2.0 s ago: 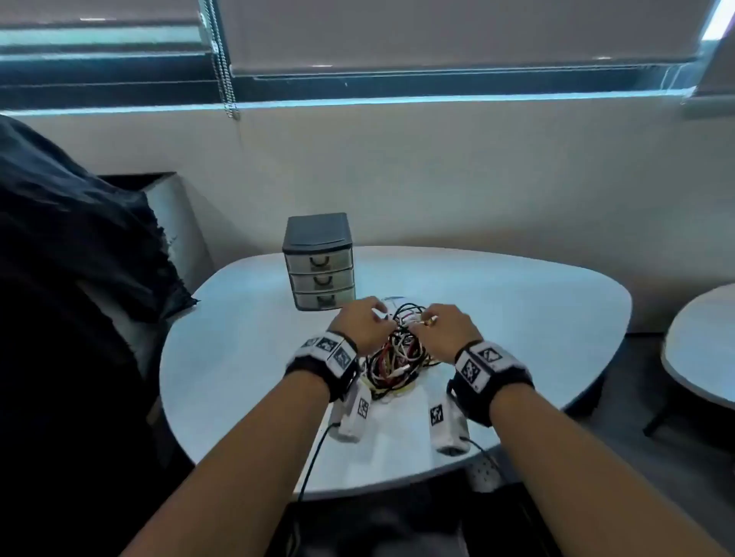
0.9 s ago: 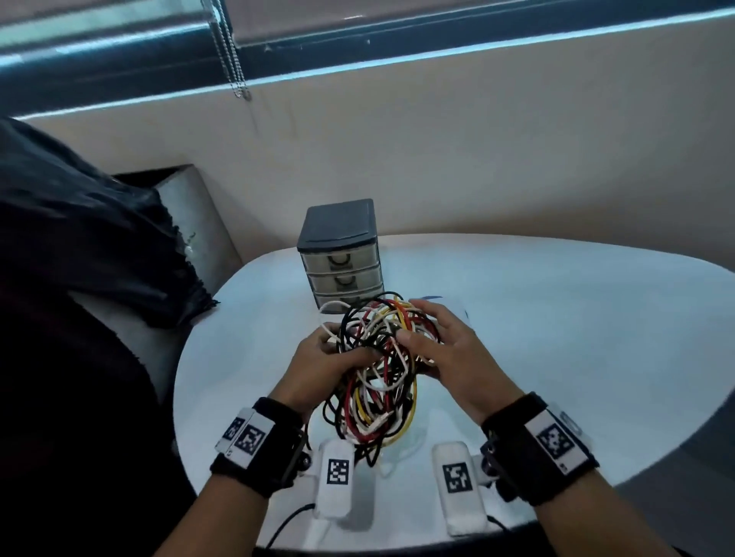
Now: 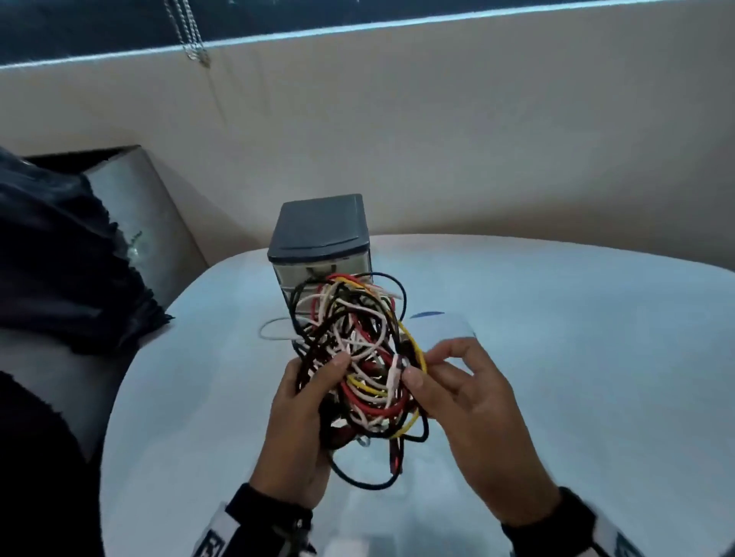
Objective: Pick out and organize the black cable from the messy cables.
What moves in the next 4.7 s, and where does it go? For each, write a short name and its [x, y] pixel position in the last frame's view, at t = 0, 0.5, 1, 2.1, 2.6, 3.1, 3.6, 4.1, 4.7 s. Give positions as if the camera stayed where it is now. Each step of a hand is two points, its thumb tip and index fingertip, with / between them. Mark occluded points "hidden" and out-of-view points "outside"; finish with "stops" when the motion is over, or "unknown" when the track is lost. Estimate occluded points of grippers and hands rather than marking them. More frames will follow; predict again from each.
tangled bundle of multicolored cables: [357, 362] [347, 391] [360, 367] [332, 342] [327, 350] [339, 354] [315, 388] [343, 367] [343, 354]
left hand: [349, 364]/[349, 343] [353, 391]/[360, 380] [341, 363]/[366, 360] [339, 380]/[326, 336] [332, 392]/[323, 348] [344, 404]/[339, 352] [293, 406]/[334, 375] [319, 356]/[347, 347] [331, 369]/[344, 335]
right hand: [407, 373]/[426, 358] [392, 390]/[374, 377] [421, 379]/[420, 371] [407, 391]/[397, 386] [397, 393]/[389, 400] [376, 406]/[380, 405] [415, 363]/[407, 344] [408, 358]/[393, 384] [401, 375]/[403, 352]

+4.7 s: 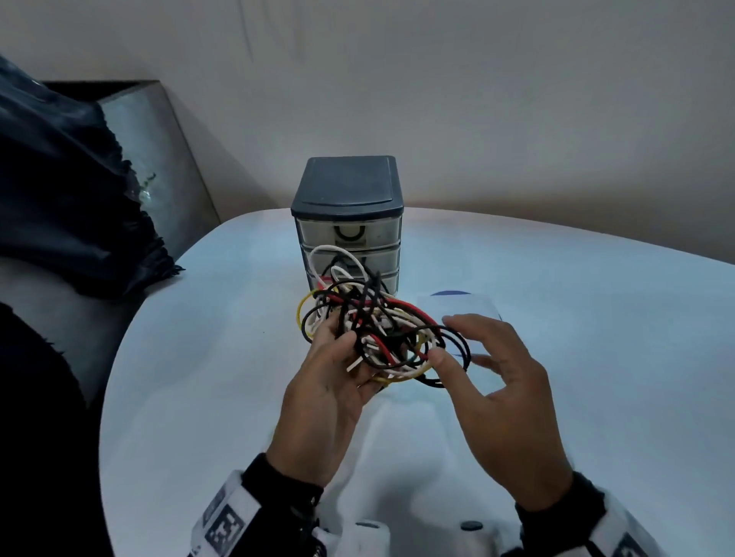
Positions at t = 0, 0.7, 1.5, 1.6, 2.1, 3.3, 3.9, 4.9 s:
tangled bundle of multicolored cables: [370, 324] [339, 318] [280, 313] [283, 313] [344, 330] [344, 336] [335, 335] [364, 337]
black USB cable: hidden hidden [373, 398] [372, 391] [412, 390] [446, 352] [466, 317] [443, 430]
left hand: [357, 338]/[371, 304] [327, 332]/[336, 305] [266, 348]/[296, 296] [271, 344]/[301, 295] [332, 359]/[366, 333] [319, 339]/[356, 336] [314, 338]/[350, 327] [366, 339]/[357, 323]
right hand: [433, 353]/[440, 327] [409, 391]/[396, 369] [393, 422]/[388, 452] [387, 412]/[379, 439] [425, 347]/[406, 333] [402, 381]/[395, 381] [458, 341]/[464, 345] [404, 365]/[399, 343]

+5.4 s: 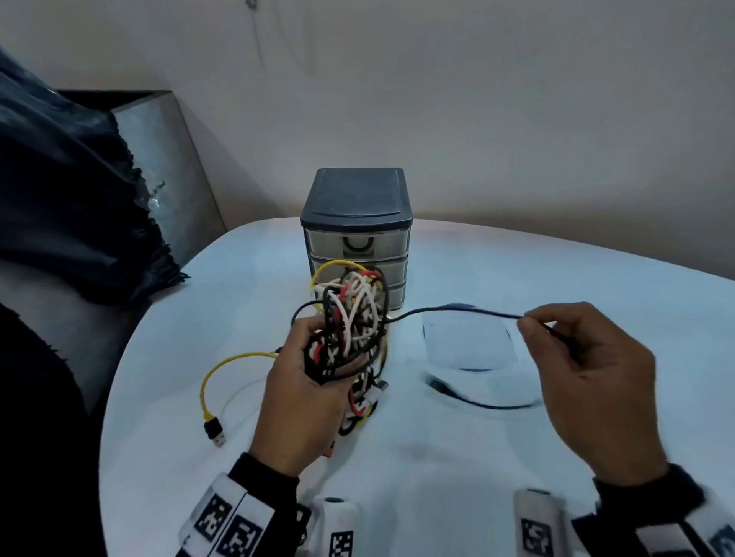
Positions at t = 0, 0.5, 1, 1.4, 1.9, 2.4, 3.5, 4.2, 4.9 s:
tangled bundle of multicolored cables: [350, 339] [366, 342] [378, 339] [395, 349] [406, 351] [402, 349] [414, 407] [413, 403] [394, 361]
black USB cable: [505, 315] [477, 332] [473, 376] [492, 384] [483, 463] [471, 450] [529, 513] [539, 476] [526, 290]
left hand: [359, 365]/[352, 325] [369, 375]/[366, 332] [386, 382]/[378, 341] [389, 392]/[385, 349] [407, 399]/[406, 348] [385, 406]/[415, 347] [348, 350]/[367, 333] [415, 365]/[399, 361] [392, 326]/[382, 297]
right hand: [530, 322]/[528, 333] [461, 350]/[462, 321] [432, 368]/[432, 374] [442, 365]/[434, 368] [442, 356]/[436, 360] [467, 350]/[458, 339] [445, 348]/[453, 357] [483, 339]/[490, 338] [560, 305]/[543, 320]

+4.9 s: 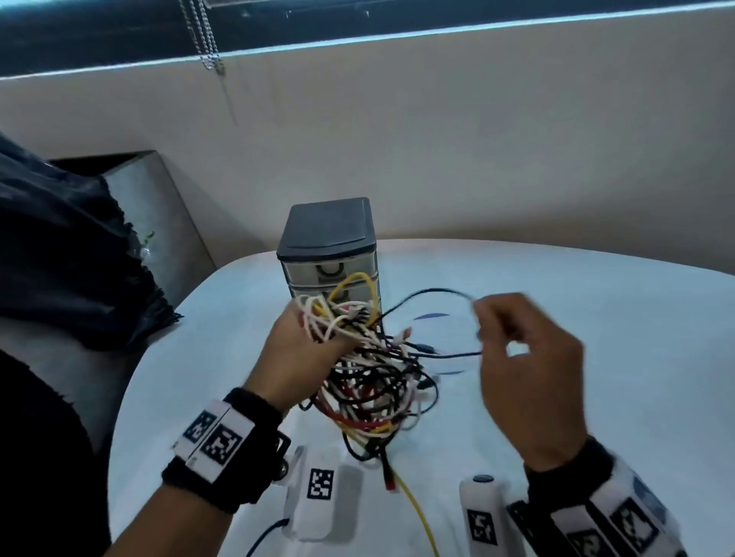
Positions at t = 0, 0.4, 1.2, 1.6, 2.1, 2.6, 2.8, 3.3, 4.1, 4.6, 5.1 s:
tangled bundle of multicolored cables: [365, 370] [345, 397] [339, 397] [325, 380] [312, 382] [328, 386] [328, 384] [333, 384] [353, 394] [330, 348] [365, 375]
black USB cable: [459, 295] [432, 346] [473, 329] [483, 397] [413, 352] [405, 376] [430, 380] [437, 360] [436, 375] [437, 366] [438, 355]
left hand: [361, 339]/[349, 314] [332, 373]/[319, 349] [335, 382]/[322, 354] [313, 377]/[296, 342] [305, 368]/[285, 344] [327, 373]/[307, 350] [323, 374]/[306, 346] [302, 368]/[302, 339] [351, 393]/[329, 347] [393, 423]/[382, 342] [396, 383]/[354, 323]
right hand: [487, 304]/[476, 318] [461, 344]/[466, 292] [501, 303]/[490, 310] [483, 337]/[477, 333] [432, 355]/[422, 356] [386, 370]/[392, 383] [410, 381]/[413, 401] [417, 359]/[402, 359] [402, 378]/[396, 386] [352, 369]/[352, 345] [414, 355]/[397, 355]

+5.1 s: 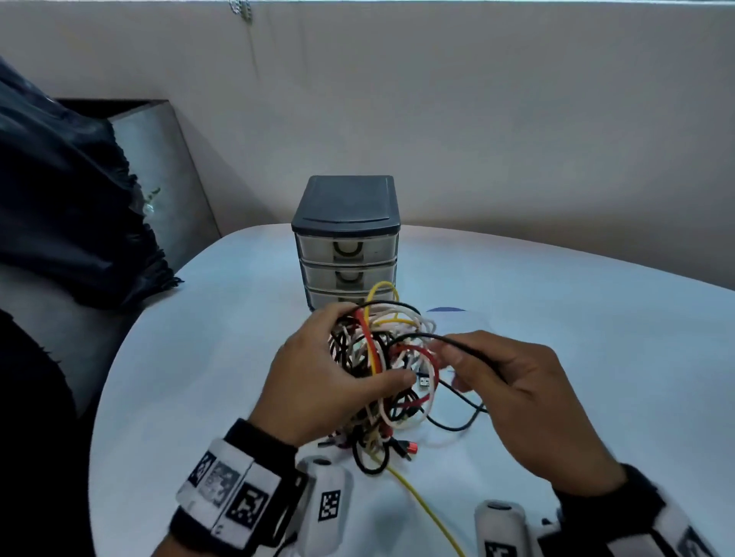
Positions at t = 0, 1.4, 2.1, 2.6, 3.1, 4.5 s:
tangled bundle of multicolored cables: [382, 368] [357, 346] [356, 348] [308, 336] [301, 317] [297, 352]
black USB cable: [477, 356] [570, 278] [500, 362] [599, 332] [536, 368] [536, 368]
left hand: [418, 381]/[373, 309] [380, 374]/[335, 331] [381, 383]/[327, 346] [330, 355]/[269, 334] [325, 338]/[312, 308] [257, 316]/[322, 313]
right hand: [445, 353]/[426, 350] [621, 306]/[619, 302] [499, 321]/[496, 328] [722, 281]/[694, 318] [381, 364]/[379, 338] [497, 307]/[514, 275]

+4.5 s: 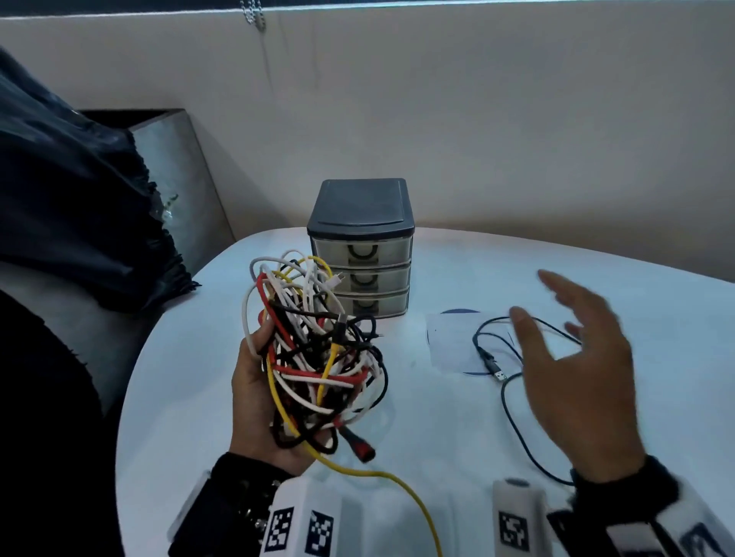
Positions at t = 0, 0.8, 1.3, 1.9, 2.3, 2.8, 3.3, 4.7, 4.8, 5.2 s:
tangled bundle of multicolored cables: [316, 354] [374, 392] [388, 374] [399, 391] [407, 373] [428, 358] [396, 383] [360, 356] [360, 357] [371, 358]
left hand: [277, 318]/[339, 316] [364, 352]/[385, 357] [391, 398]/[393, 361] [408, 408]/[402, 362] [428, 416]/[411, 352] [443, 444]/[432, 324] [398, 368]/[400, 356] [361, 355]/[348, 332] [358, 354]/[343, 330] [367, 359]/[357, 334]
right hand: [516, 309]/[532, 276] [468, 336]/[456, 331] [488, 339]/[479, 334] [438, 364]/[423, 379] [436, 371]/[421, 376] [414, 364]/[442, 331] [426, 351]/[429, 324] [406, 374]/[396, 350] [421, 363]/[411, 351] [411, 361]/[419, 374]

